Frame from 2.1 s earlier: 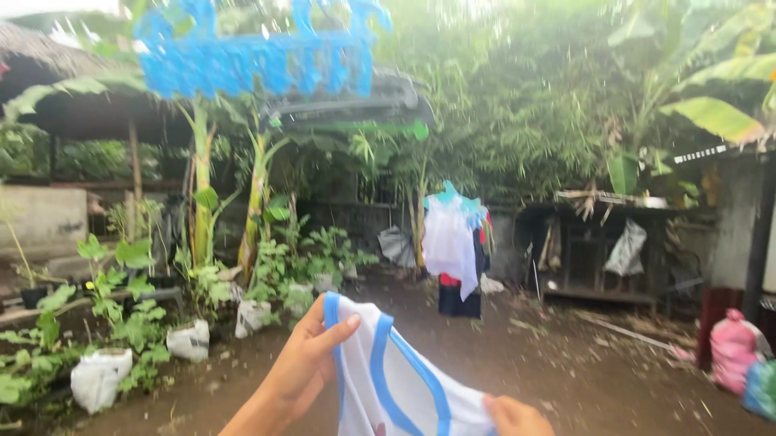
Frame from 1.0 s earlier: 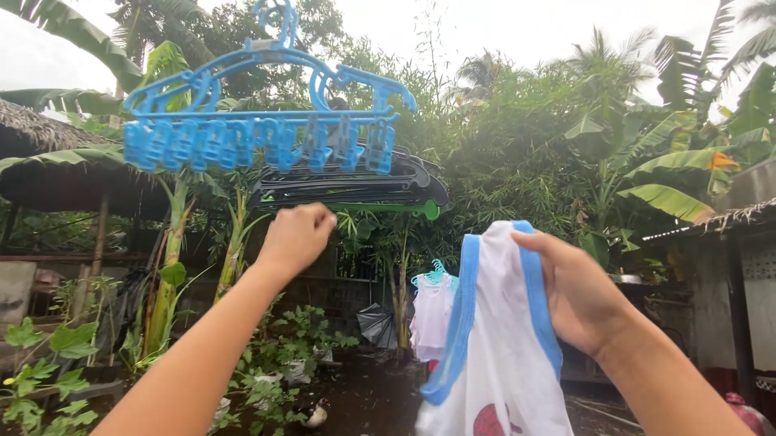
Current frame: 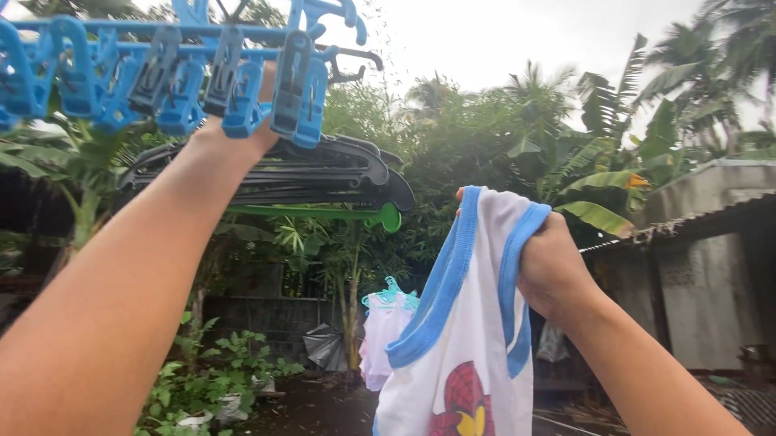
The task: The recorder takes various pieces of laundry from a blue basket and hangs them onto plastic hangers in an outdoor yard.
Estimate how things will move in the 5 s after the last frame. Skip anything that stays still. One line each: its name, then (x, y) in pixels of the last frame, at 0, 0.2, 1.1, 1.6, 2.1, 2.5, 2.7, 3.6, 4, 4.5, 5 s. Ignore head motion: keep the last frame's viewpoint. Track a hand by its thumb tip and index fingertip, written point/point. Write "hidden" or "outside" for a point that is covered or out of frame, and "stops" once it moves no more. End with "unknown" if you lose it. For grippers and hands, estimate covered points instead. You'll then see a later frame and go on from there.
white Spider-Man tank top with blue trim: (467, 345) (521, 368) outside outside outside outside outside outside (388, 400) (413, 339) (400, 340)
thin black plastic hanger with ring: (285, 63) (326, 75) (492, 379) (469, 424) outside outside outside (379, 397) (394, 363) (416, 289) (402, 287)
left hand: (291, 82)/(295, 77) (324, 78)/(324, 76) outside outside outside outside outside (337, 391)/(339, 388) (355, 356)/(358, 353) (383, 286)/(384, 286) (369, 294)/(362, 286)
right hand: (489, 205)/(467, 198) (528, 223)/(504, 216) (565, 424)/(542, 392) outside outside outside outside (421, 406)/(421, 406) (429, 371)/(429, 372) (446, 314)/(458, 306) (428, 370)/(430, 366)

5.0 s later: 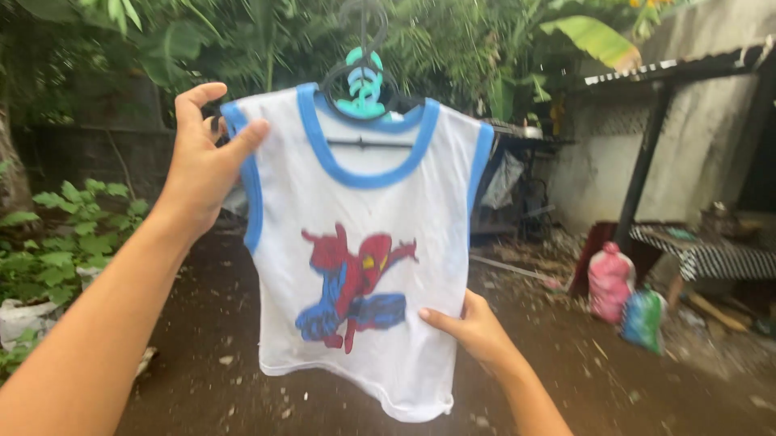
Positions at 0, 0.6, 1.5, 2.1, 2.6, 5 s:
white Spider-Man tank top with blue trim: (361, 254) (353, 274) hidden hidden hidden hidden
left hand: (264, 133)/(241, 106) (276, 374)/(275, 369) outside outside outside unknown
right hand: (425, 315)/(425, 296) (467, 424)/(440, 415) unknown

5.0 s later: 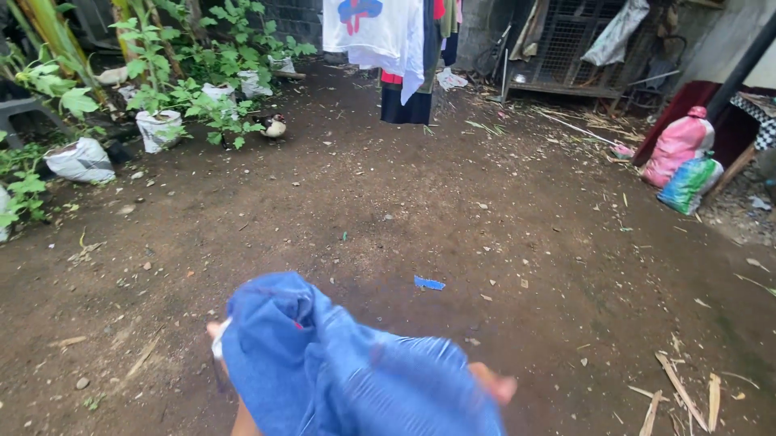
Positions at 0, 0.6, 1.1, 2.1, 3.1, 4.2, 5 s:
blue denim shorts: (352, 369) (349, 288) (309, 318) (206, 151) outside outside (430, 150)
left hand: (190, 299)/(240, 313) (270, 370)/(287, 310) (191, 330)/(196, 341) (172, 129)/(199, 175) unknown
right hand: outside (452, 385)/(445, 332) (414, 294)/(422, 284) (238, 160)/(193, 121) outside unknown

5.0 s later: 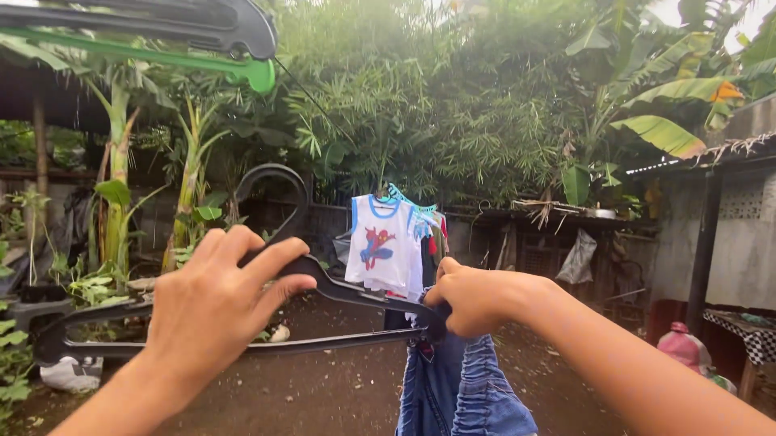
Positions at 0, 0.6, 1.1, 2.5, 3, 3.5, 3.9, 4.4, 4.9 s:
blue denim shorts: (461, 388) outside outside (303, 419) (322, 340) (368, 304) (386, 258) (388, 233) (398, 236)
wide black plastic hanger: (249, 297) (340, 406) (375, 347) (322, 364) (341, 325) (387, 277) (399, 227) (401, 196) (405, 202)
left hand: (310, 283)/(300, 249) (355, 385)/(343, 355) outside (284, 373)/(291, 357) (309, 318)/(316, 305) (365, 270)/(358, 266) (380, 219)/(376, 211) (385, 189)/(378, 183) (368, 227)/(362, 206)
right hand: (468, 322)/(429, 308) (382, 384)/(372, 368) (409, 354)/(421, 348) (392, 394)/(387, 359) (439, 321)/(438, 311) (429, 299)/(433, 299) (440, 247)/(439, 249) (439, 214)/(438, 217) (465, 281)/(465, 282)

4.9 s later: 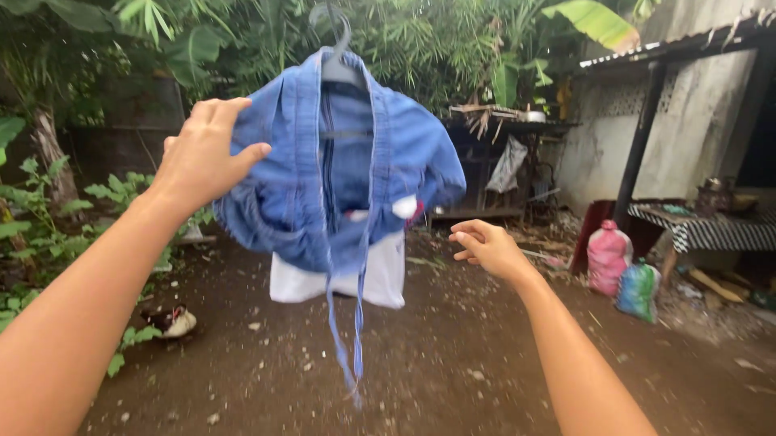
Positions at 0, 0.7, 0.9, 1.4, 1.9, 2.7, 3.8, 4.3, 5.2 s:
blue denim shorts: (339, 170) (340, 254) stops
left hand: (267, 153)/(245, 104) outside outside outside outside outside outside outside outside
right hand: (458, 233)/(454, 233) outside outside outside outside outside outside outside outside

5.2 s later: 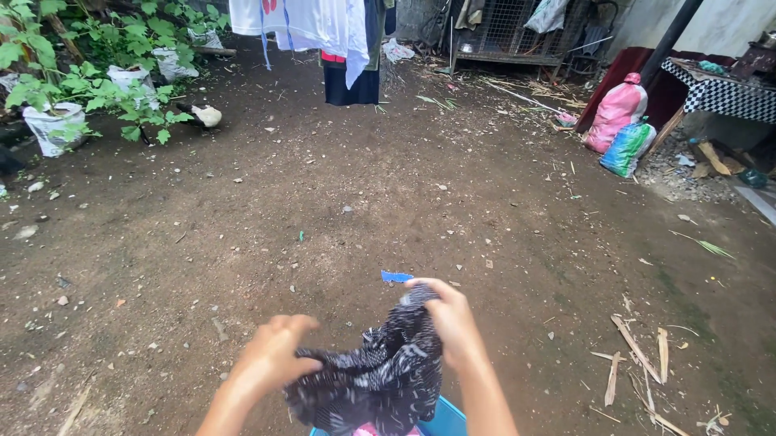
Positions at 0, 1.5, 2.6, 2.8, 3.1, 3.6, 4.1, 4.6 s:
black shorts with white pattern: (376, 373) (277, 308) (280, 337) (267, 295) (227, 323) (280, 305) (219, 271) (152, 195)
left hand: (316, 367)/(317, 322) (200, 314)/(226, 309) (102, 392)/(114, 394) (112, 351)/(136, 285) (81, 304)/(63, 288) (170, 222)/(167, 167) (181, 222)/(186, 210) outside
right hand: (422, 301)/(406, 284) (347, 264)/(313, 255) (388, 314)/(382, 273) (383, 250)/(372, 243) (368, 252)/(367, 231) (229, 218)/(233, 225) (283, 303)/(271, 288) (319, 164)/(313, 149)

